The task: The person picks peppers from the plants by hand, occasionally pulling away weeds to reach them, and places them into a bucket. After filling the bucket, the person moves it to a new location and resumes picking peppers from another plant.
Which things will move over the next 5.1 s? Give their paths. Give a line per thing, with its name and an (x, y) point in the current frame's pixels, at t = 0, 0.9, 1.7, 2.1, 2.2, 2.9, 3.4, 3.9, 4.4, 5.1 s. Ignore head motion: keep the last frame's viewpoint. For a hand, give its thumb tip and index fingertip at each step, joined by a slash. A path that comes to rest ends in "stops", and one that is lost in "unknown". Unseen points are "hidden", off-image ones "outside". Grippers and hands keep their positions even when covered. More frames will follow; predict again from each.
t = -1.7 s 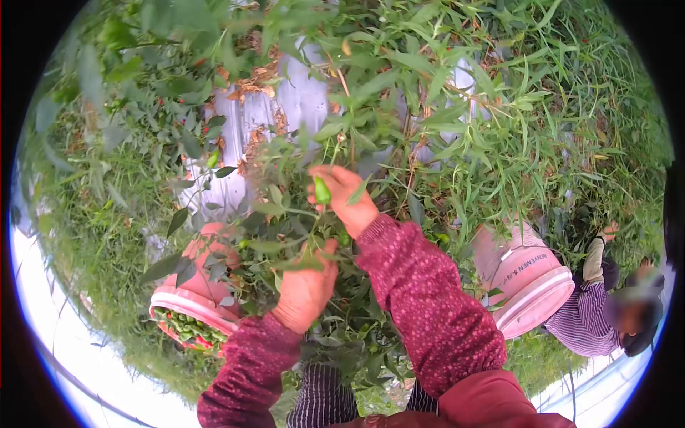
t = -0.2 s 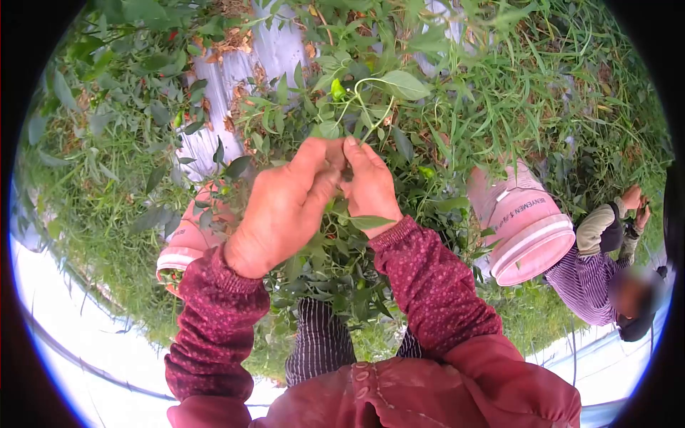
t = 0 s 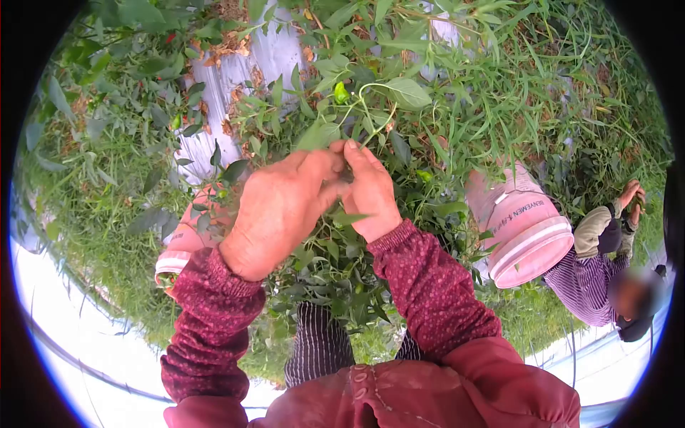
yellowish green pepper: (340, 93) (340, 93) (340, 93) (340, 93) (340, 93) (340, 93) (340, 93) (243, 144) (219, 200) (162, 280)
leafy pepper branch: (364, 120) (386, 131) (347, 131) (327, 125) (313, 129) (298, 141) (299, 151) (296, 177) (265, 219) (299, 167)
left hand: (323, 179)/(324, 153) (291, 227)/(293, 204) (287, 198)/(273, 188) (276, 158)/(279, 133) (271, 178)/(275, 152) (236, 208)/(234, 185) (188, 182)/(181, 176) (226, 160)/(234, 143) (212, 220)/(210, 193) (170, 285)/(164, 274)
right hand: (352, 145)/(336, 150) (373, 137)/(357, 137) (337, 164)/(320, 154) (320, 174)/(305, 165) (311, 172)/(304, 151) (278, 196)/(272, 178) (281, 193)/(283, 181) (272, 215)/(265, 196) (264, 246)/(244, 226) (265, 215)/(258, 199)

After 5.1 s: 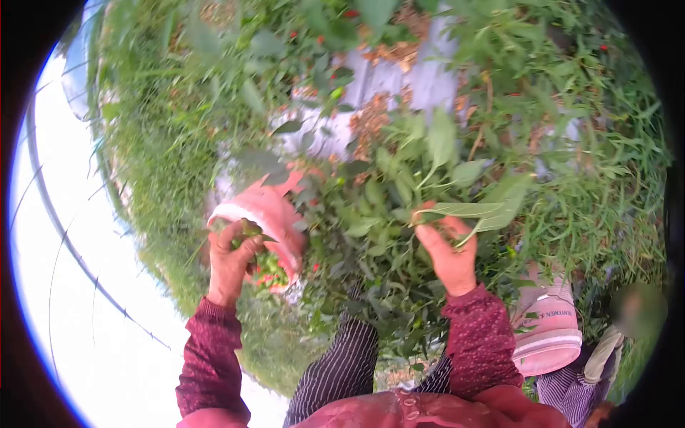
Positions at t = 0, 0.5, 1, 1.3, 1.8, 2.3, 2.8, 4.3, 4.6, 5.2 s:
leafy pepper branch: (439, 203) (383, 227) (404, 262) (416, 281) (433, 310) (433, 310) (453, 339) (451, 314) (440, 323) (469, 319)
left hand: (254, 241)/(251, 226) (218, 242)/(216, 233) (455, 218)/(470, 207) (412, 248)/(423, 236) (402, 263)/(420, 255) (430, 257)/(443, 252) (452, 289)/(466, 263) (421, 225)/(413, 190) (411, 257)/(424, 236) (405, 282)/(424, 267)
right hand: (417, 233)/(417, 217) (392, 255)/(398, 208) (364, 284)/(354, 262) (374, 314)/(368, 306) (446, 289)/(450, 272) (432, 313)/(434, 300) (418, 327)/(422, 311) (450, 312)/(455, 298) (457, 310)/(462, 302) (487, 294)/(487, 292)

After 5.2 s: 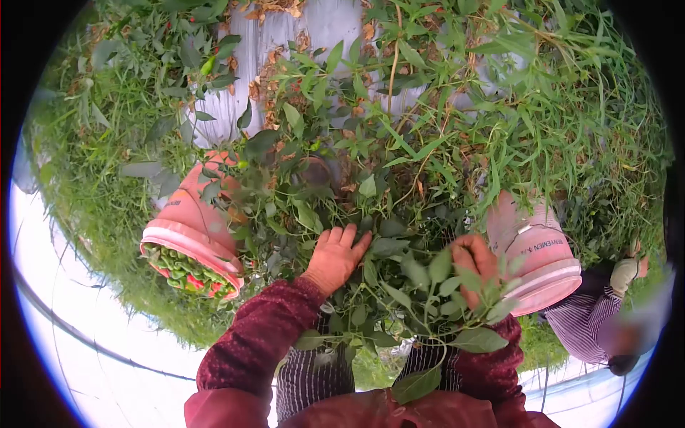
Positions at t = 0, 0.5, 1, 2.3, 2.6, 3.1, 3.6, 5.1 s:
leafy pepper branch: (433, 300) (416, 289) (371, 221) (345, 167) hidden hidden hidden hidden
branch with red peppers: hidden hidden hidden (314, 63) (361, 71) (419, 99) (369, 101) hidden
left hand: (351, 256)/(368, 233) (355, 253)/(366, 227) (315, 152)/(314, 129) (308, 69)/(312, 65) (370, 103)/(365, 78) (430, 149)/(433, 130) (397, 130)/(379, 122) (182, 307)/(183, 300)
right hand: (456, 252)/(454, 248) (468, 239)/(453, 219) (365, 280)/(353, 265) (367, 218)/(357, 212) (416, 177)/(410, 161) (449, 160)/(429, 142) (440, 146)/(425, 141) (418, 214)/(402, 190)

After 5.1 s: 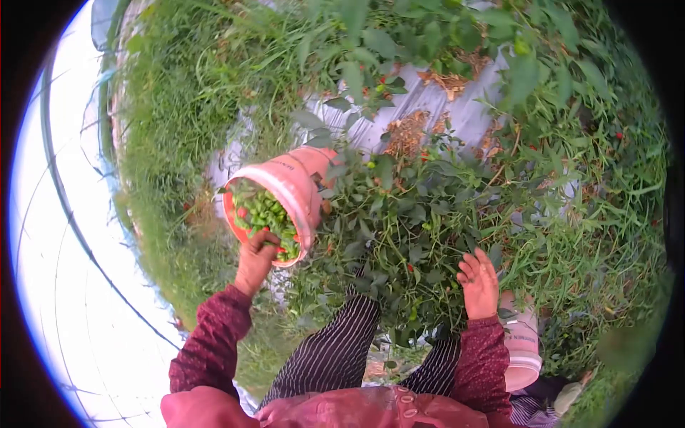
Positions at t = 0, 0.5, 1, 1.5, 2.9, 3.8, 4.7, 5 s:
pink bucket of peppers: (278, 205) (278, 205) (278, 205) (273, 198) (278, 112) stops
left hand: (273, 249)/(278, 244) (230, 240)/(228, 233) (245, 235)/(248, 231) (237, 216)/(241, 217) (239, 111)/(230, 89) (263, 129)/(250, 106) (245, 95)/(246, 95) (355, 164)/(348, 153)
right hand: (483, 265)/(478, 251) (338, 239)/(336, 228) (284, 215)/(292, 193) (302, 189)/(312, 175) (468, 337)/(471, 323) (467, 285)/(463, 277) (482, 244)/(477, 232) (366, 198)/(369, 179)

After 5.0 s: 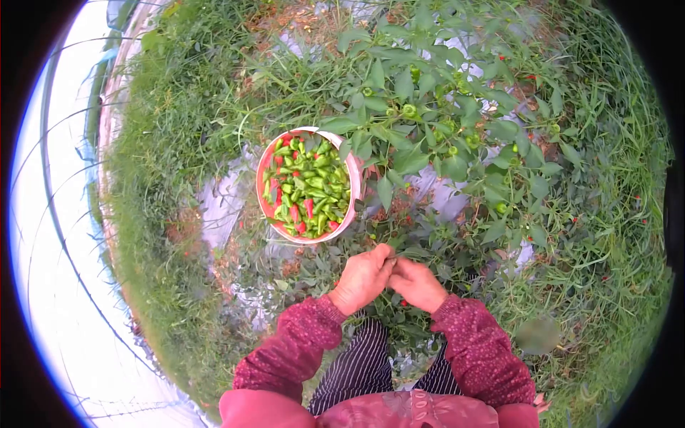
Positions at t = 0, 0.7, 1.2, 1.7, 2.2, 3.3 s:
left hand: (388, 260)/(386, 253) (312, 245)/(311, 246) (360, 276)/(360, 270) (479, 293)/(477, 284) (524, 177)/(549, 152) (433, 82)/(437, 75)
right hand: (389, 278)/(389, 263) (345, 276)/(339, 278) (396, 241)/(392, 232) (532, 290)/(529, 286) (542, 315)/(540, 312) (453, 87)/(462, 84)

